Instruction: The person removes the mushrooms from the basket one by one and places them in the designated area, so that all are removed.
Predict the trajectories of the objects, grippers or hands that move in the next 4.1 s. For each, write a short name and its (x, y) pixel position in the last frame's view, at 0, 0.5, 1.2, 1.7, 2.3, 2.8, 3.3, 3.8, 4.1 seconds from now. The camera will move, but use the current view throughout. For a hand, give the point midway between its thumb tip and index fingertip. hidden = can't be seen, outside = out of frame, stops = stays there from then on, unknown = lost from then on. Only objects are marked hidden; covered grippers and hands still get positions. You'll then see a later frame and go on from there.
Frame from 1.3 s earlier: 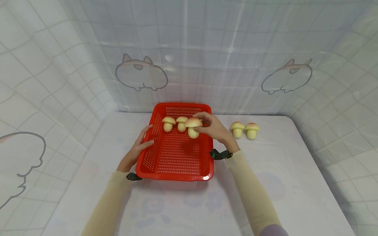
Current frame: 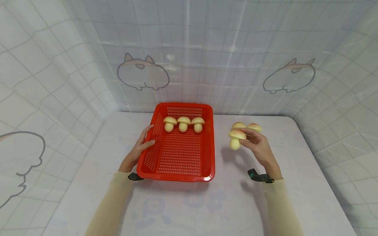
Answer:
yellow toy mushroom: (236, 138) (247, 142) (266, 149) (269, 144) (271, 139) (270, 135) (268, 132) stops
right hand: (236, 136) (248, 139) (266, 147) (270, 142) (273, 135) (271, 132) (270, 129) stops

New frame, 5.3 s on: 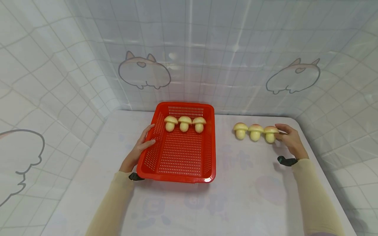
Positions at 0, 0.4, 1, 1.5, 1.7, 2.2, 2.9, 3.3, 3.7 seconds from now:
right hand: (272, 130) (272, 130) (272, 130) (268, 121) (261, 119) (238, 118) (212, 122) (195, 118) (180, 115)

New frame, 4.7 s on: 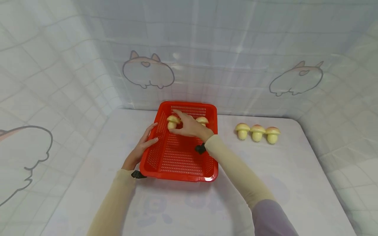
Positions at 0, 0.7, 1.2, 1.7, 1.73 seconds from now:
yellow toy mushroom: (172, 123) (172, 123) (171, 125) (169, 132) (169, 132)

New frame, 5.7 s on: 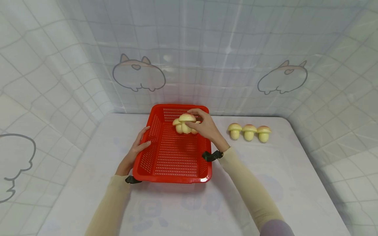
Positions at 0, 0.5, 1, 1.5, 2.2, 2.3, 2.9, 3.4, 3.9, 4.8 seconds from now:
yellow toy mushroom: (187, 123) (195, 121) (203, 121) (215, 123) (229, 139) (231, 142) (237, 145) (236, 147) (236, 146) (238, 144)
right hand: (180, 117) (190, 116) (199, 116) (212, 120) (228, 136) (230, 138) (237, 142) (234, 143) (235, 143) (238, 142)

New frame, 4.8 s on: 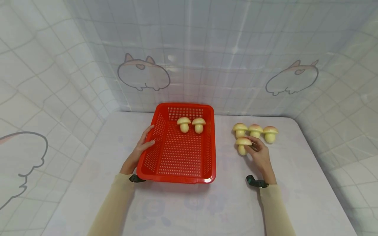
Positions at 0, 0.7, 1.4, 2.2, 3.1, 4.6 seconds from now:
right hand: (243, 142) (243, 142) (243, 142) (247, 136) (225, 123) (174, 114)

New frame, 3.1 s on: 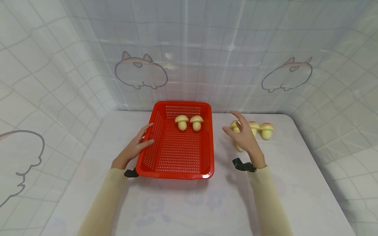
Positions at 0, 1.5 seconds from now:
right hand: (223, 120) (172, 112)

